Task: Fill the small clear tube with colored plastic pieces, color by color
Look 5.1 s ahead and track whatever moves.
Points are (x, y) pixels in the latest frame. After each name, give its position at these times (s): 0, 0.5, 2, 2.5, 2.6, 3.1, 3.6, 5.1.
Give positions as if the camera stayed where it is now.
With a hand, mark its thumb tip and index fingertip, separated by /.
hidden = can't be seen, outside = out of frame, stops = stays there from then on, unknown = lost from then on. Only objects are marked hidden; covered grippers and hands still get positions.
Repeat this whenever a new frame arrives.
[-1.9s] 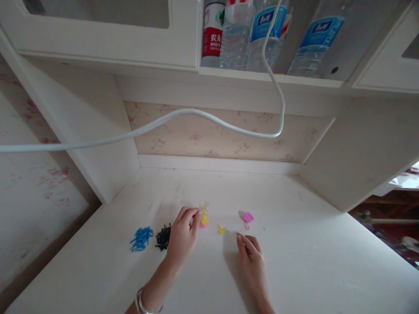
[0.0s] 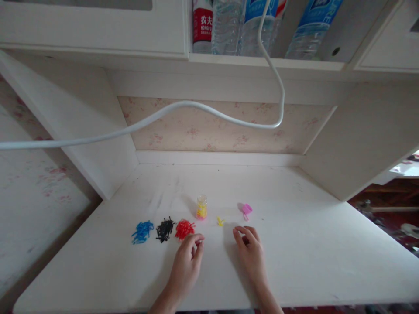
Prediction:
left hand: (202, 242)/(204, 238) (204, 247)/(205, 252) (208, 243)/(211, 243) (220, 226)/(221, 226) (219, 225)/(220, 227) (207, 206)/(209, 205) (200, 194)/(204, 193) (192, 223)/(193, 224)
right hand: (236, 230)/(233, 230) (220, 207)/(217, 207) (227, 222)/(223, 219) (232, 220)/(228, 222) stops

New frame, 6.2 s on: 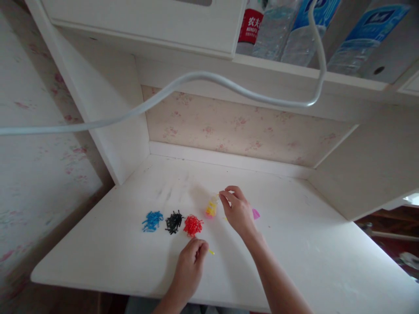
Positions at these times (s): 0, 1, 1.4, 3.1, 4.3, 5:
yellow plastic piece: (211, 252) (212, 244) (219, 198) hidden hidden hidden
left hand: (206, 243)/(207, 253) (208, 243)/(207, 250) (218, 194)/(215, 196) unknown
right hand: (223, 196)/(218, 195) (232, 221)/(227, 220) (238, 217)/(233, 218) (221, 192)/(215, 196) (216, 201)/(214, 197) (209, 227)/(202, 224)

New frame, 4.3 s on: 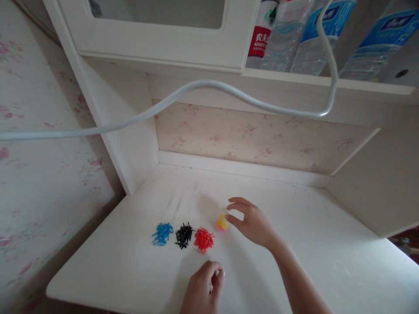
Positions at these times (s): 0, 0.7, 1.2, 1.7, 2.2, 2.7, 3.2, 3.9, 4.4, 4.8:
left hand: (219, 272)/(221, 276) (197, 253)/(200, 253) (198, 254)/(199, 254) (206, 230)/(207, 233) (224, 207)/(225, 209) (223, 212)/(224, 213) (207, 232)/(208, 232) (163, 246)/(163, 242) (157, 247)/(158, 244) (153, 248)/(154, 247)
right hand: (228, 215)/(226, 210) (220, 243)/(213, 239) (219, 244)/(213, 243) (229, 244)/(223, 248) (234, 243)/(226, 247) (232, 245)/(225, 247) (228, 247)/(222, 247) (221, 246)/(216, 247) (224, 244)/(218, 245) (225, 244)/(219, 245)

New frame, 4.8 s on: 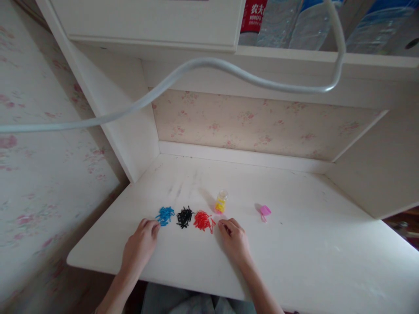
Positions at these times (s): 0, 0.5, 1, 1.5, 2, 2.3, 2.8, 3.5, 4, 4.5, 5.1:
small clear tube with pink base: (221, 202) (221, 202) (211, 193) (201, 193) stops
blue plastic piece: hidden (156, 218) (155, 218) (153, 215) (192, 185) (201, 181) (202, 182) hidden hidden hidden hidden
left hand: (157, 226)/(158, 226) (153, 223)/(154, 223) (152, 222)/(152, 220) (149, 216)/(150, 215) (188, 185)/(190, 181) (198, 179)/(201, 175) (200, 180)/(203, 177) (199, 181)/(202, 177) (176, 215)/(177, 212) (154, 226)/(156, 222) (153, 227)/(156, 224)
right hand: (222, 223)/(217, 225) (219, 209)/(229, 195) (207, 196)/(212, 192) (198, 197)/(201, 190) (216, 211)/(222, 202) (229, 223)/(232, 218) (229, 223)/(231, 218) (229, 223)/(231, 218) (226, 223)/(226, 220) (171, 225)/(173, 226) (176, 218)/(173, 221)

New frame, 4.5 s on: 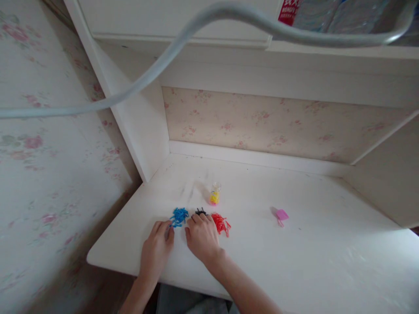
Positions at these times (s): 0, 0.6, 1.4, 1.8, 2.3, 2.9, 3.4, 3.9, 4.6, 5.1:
blue plastic piece: hidden hidden (217, 194) (221, 181) (214, 190) hidden hidden hidden hidden hidden
blue plastic piece: hidden hidden hidden hidden hidden (173, 223) (206, 196) (220, 185) hidden hidden
left hand: (171, 228)/(172, 223) (170, 228)/(172, 226) (171, 227)/(171, 224) (170, 227)/(171, 226) (171, 227)/(171, 226) (171, 227)/(171, 226) (202, 198)/(201, 195) (217, 184)/(217, 181) (187, 208)/(186, 204) (172, 224)/(172, 221)
right hand: (188, 228)/(190, 229) (192, 220)/(189, 223) (224, 194)/(219, 197) (226, 181)/(224, 183) (220, 182)/(219, 187) (241, 206)/(236, 209) (243, 224)/(237, 225) stops

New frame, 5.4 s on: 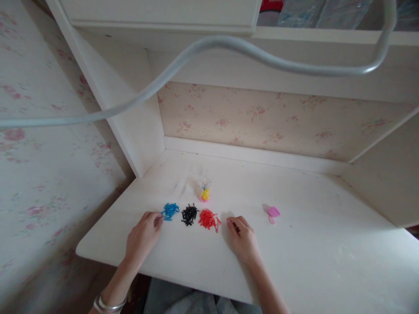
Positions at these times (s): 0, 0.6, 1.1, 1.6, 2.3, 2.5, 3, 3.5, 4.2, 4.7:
blue plastic piece: hidden (158, 212) (157, 216) (159, 213) (159, 217) (159, 217) (161, 215) (160, 215) (162, 215) (202, 183)
left hand: (160, 219)/(161, 218) (154, 214)/(154, 214) (153, 216)/(155, 221) (155, 216)/(155, 219) (155, 216)/(156, 222) (155, 217)/(156, 222) (156, 217)/(157, 220) (157, 217)/(158, 220) (157, 217)/(158, 219) (199, 181)/(199, 185)
right hand: (231, 221)/(225, 222) (230, 221)/(225, 223) (176, 231)/(175, 229) (174, 223)/(174, 225) (170, 228)/(170, 226) (173, 226)/(170, 226) (187, 216)/(183, 217) (214, 178)/(212, 182) (224, 184)/(222, 185) (233, 220)/(229, 220)

